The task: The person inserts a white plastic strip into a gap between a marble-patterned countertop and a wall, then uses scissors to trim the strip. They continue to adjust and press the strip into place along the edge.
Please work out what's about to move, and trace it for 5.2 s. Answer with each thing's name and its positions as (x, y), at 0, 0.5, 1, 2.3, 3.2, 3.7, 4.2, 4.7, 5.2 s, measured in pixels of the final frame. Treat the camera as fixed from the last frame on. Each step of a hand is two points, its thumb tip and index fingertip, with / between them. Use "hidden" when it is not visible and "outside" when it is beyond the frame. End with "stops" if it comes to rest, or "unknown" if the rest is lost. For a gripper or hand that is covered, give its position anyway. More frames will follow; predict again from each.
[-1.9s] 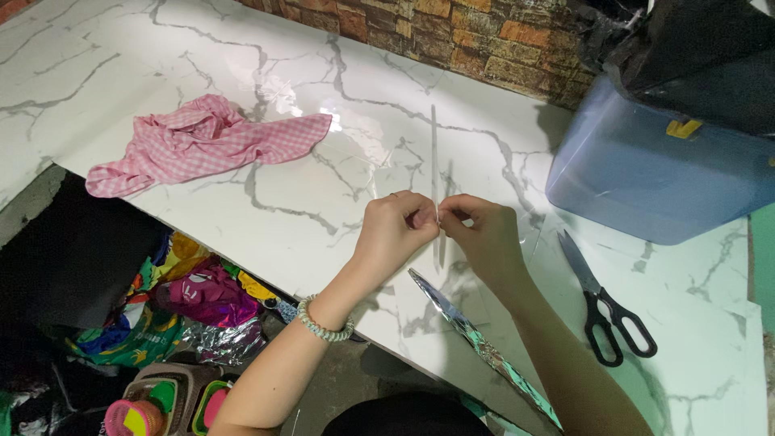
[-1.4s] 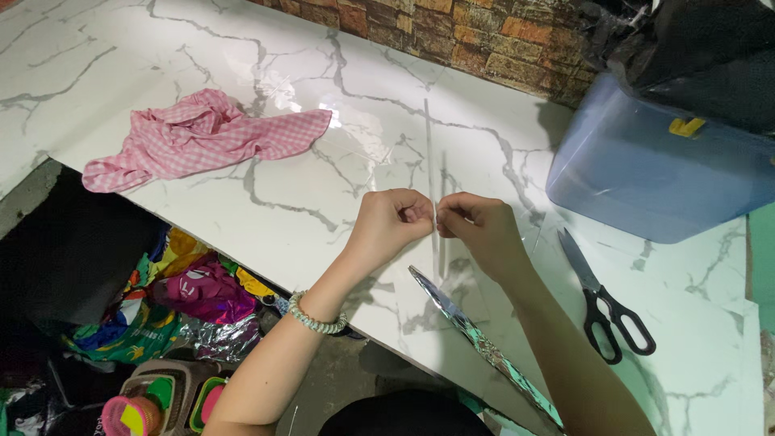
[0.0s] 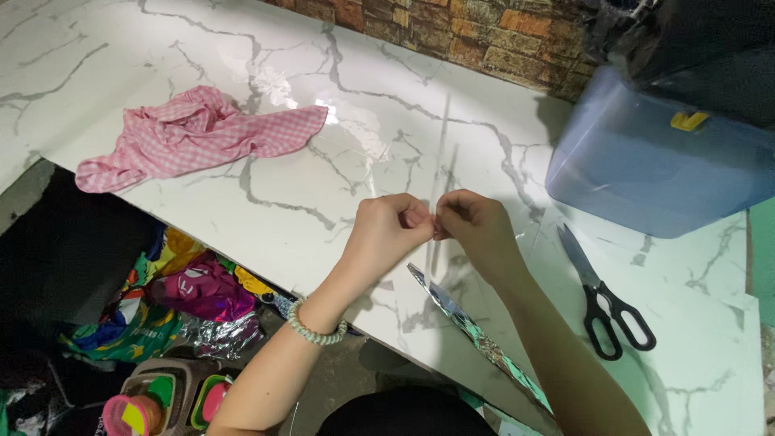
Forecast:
white plastic strip: (435, 194) (426, 181) (421, 167) (424, 153) (432, 152) stops
left hand: (427, 223)/(423, 220) (424, 209)/(425, 207) (431, 206)/(432, 203) (426, 205)/(425, 201) (429, 211)/(428, 208) stops
right hand: (440, 210)/(435, 214) (435, 220)/(434, 198) (443, 212)/(442, 197) (442, 206)/(437, 200) stops

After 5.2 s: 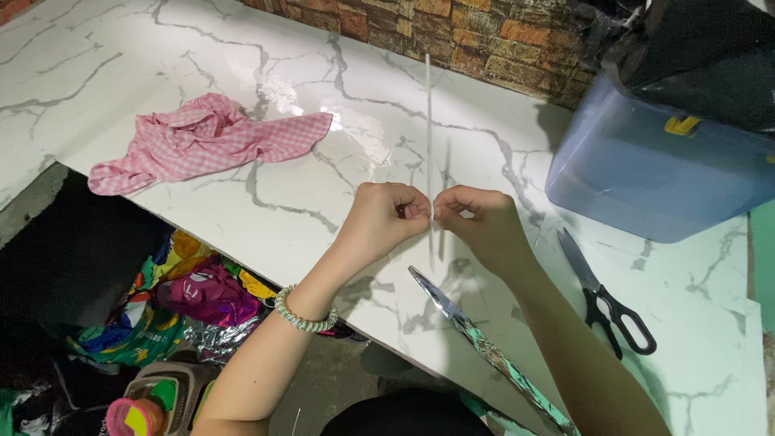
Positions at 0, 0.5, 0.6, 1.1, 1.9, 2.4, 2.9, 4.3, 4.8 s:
white plastic strip: (430, 163) (440, 170) (440, 168) (437, 164) (458, 166) (451, 172) (432, 172) (425, 239) (415, 180)
left hand: (424, 219)/(425, 213) (421, 222)/(425, 219) (421, 221)/(424, 217) (425, 229)/(421, 223) (437, 220)/(431, 219) (430, 227)/(437, 221) (423, 194)/(419, 188) (408, 211)/(415, 211) (410, 184)/(419, 177)
right hand: (441, 212)/(437, 212) (442, 214)/(439, 222) (442, 214)/(439, 220) (440, 213)/(434, 212) (444, 203)/(445, 215) (451, 193)/(436, 201) (444, 190)/(445, 178) (418, 234)/(416, 224) (423, 203)/(420, 183)

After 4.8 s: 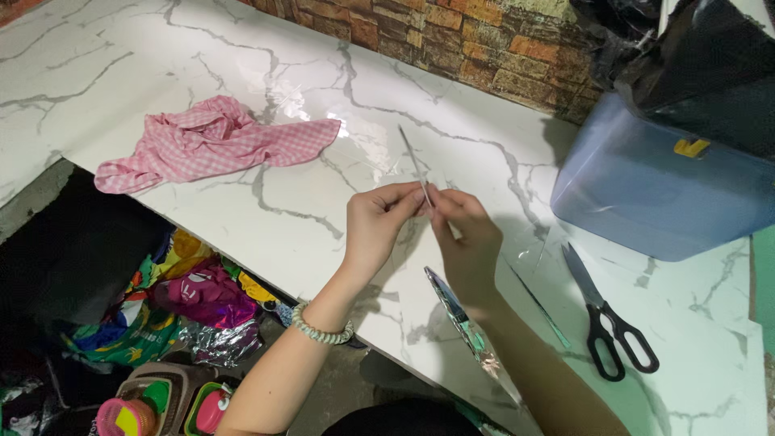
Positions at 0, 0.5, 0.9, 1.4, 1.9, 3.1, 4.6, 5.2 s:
white plastic strip: (424, 188) (441, 173) (443, 175) (452, 167) (449, 164) (462, 176) stops
left hand: (419, 191)/(428, 185) (435, 181)/(436, 166) (440, 178)/(438, 173) (448, 186)/(442, 176) (450, 177)/(446, 178) (457, 192)/(451, 186) (457, 200)/(450, 195) (456, 197)/(451, 194)
right hand: (431, 211)/(429, 191) (449, 187)/(449, 174) (454, 185)/(450, 168) (465, 183)/(457, 170) (460, 182)/(456, 166) (470, 187)/(470, 184) (472, 191)/(464, 193) (470, 192)/(468, 187)

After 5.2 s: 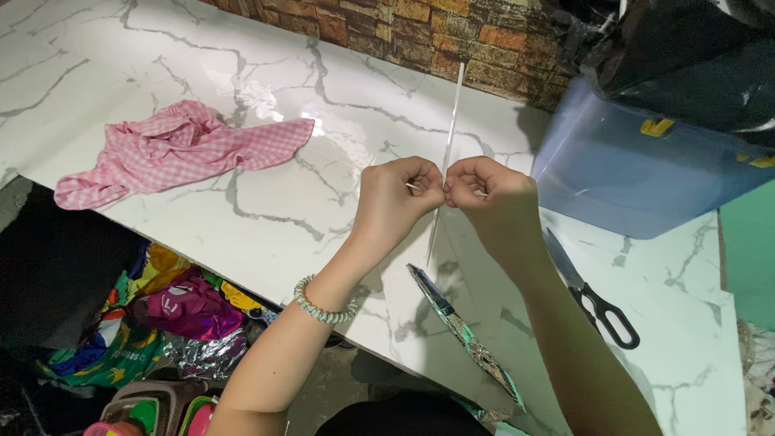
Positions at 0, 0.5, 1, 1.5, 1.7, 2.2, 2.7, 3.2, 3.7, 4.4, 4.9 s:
white plastic strip: (446, 167) (448, 167) (453, 168) (439, 178) (416, 173) (324, 168) (446, 209) (623, 376) outside (723, 282) (721, 280)
shiny peel-off backing film: hidden hidden hidden (458, 179) (455, 180) (527, 228) (514, 253) stops
left hand: (439, 188)/(433, 185) (438, 190)/(435, 184) (448, 179)/(444, 175) (414, 177)/(417, 172) (379, 167)/(384, 164) (307, 159)/(317, 158) (449, 212)/(453, 214) (601, 322)/(620, 325) (700, 302)/(697, 294) (715, 298)/(719, 297) (712, 302)/(721, 299)
right hand: (453, 182)/(451, 177) (458, 179)/(451, 182) (456, 178)/(451, 181) (474, 187)/(464, 183) (489, 189)/(480, 192) (546, 238)/(542, 234) (492, 254)/(478, 243) (647, 424)/(637, 415) outside/(769, 286) (728, 272)/(723, 271) (723, 270)/(719, 269)

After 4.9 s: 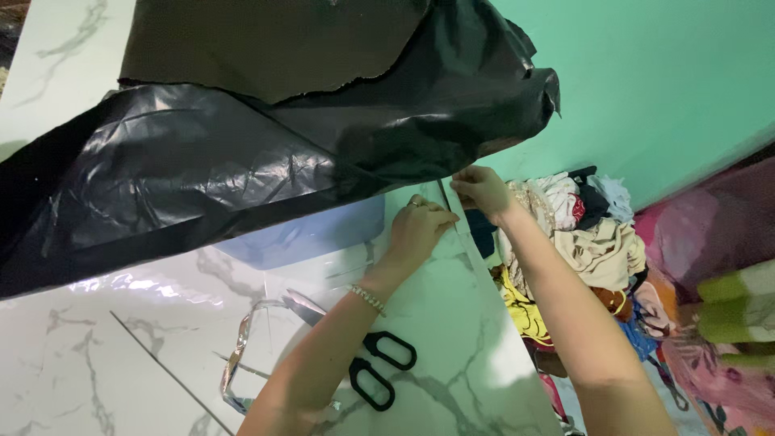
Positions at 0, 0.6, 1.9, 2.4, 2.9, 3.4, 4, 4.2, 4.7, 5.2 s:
white plastic strip: (453, 197) (456, 202) (457, 208) (460, 207) (456, 206) (465, 216) (466, 218) (468, 223) (470, 227) (470, 230)
left hand: (452, 227)/(456, 220) (455, 233)/(459, 227) (454, 244)/(460, 228) stops
right hand: (453, 183)/(452, 182) (453, 185)/(453, 183) (452, 195)/(460, 190) (452, 189)/(463, 185) (455, 196)/(463, 181) (454, 182)/(457, 173) (456, 167)/(452, 177) (449, 156)/(447, 163) stops

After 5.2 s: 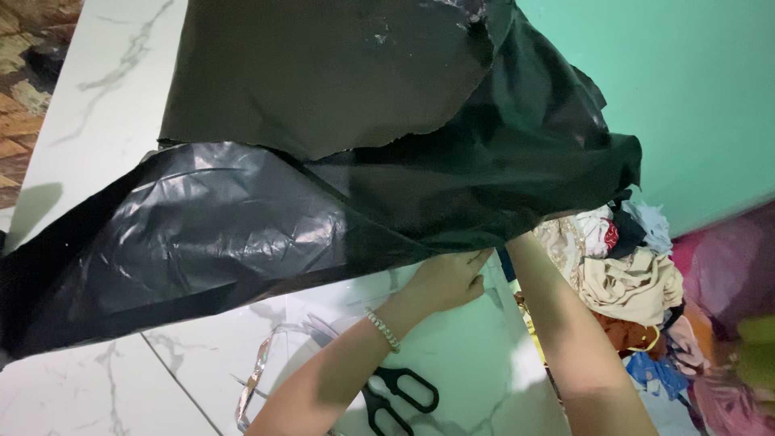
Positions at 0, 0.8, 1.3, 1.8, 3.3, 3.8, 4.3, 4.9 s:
left hand: (480, 279)/(491, 244) (498, 267)/(474, 252) (496, 274)/(477, 228) (491, 276)/(467, 260) unknown
right hand: (478, 179)/(477, 183) (480, 181)/(479, 182) (477, 180)/(477, 180) (479, 182)/(478, 182) (475, 187)/(477, 183) (485, 158)/(491, 153) stops

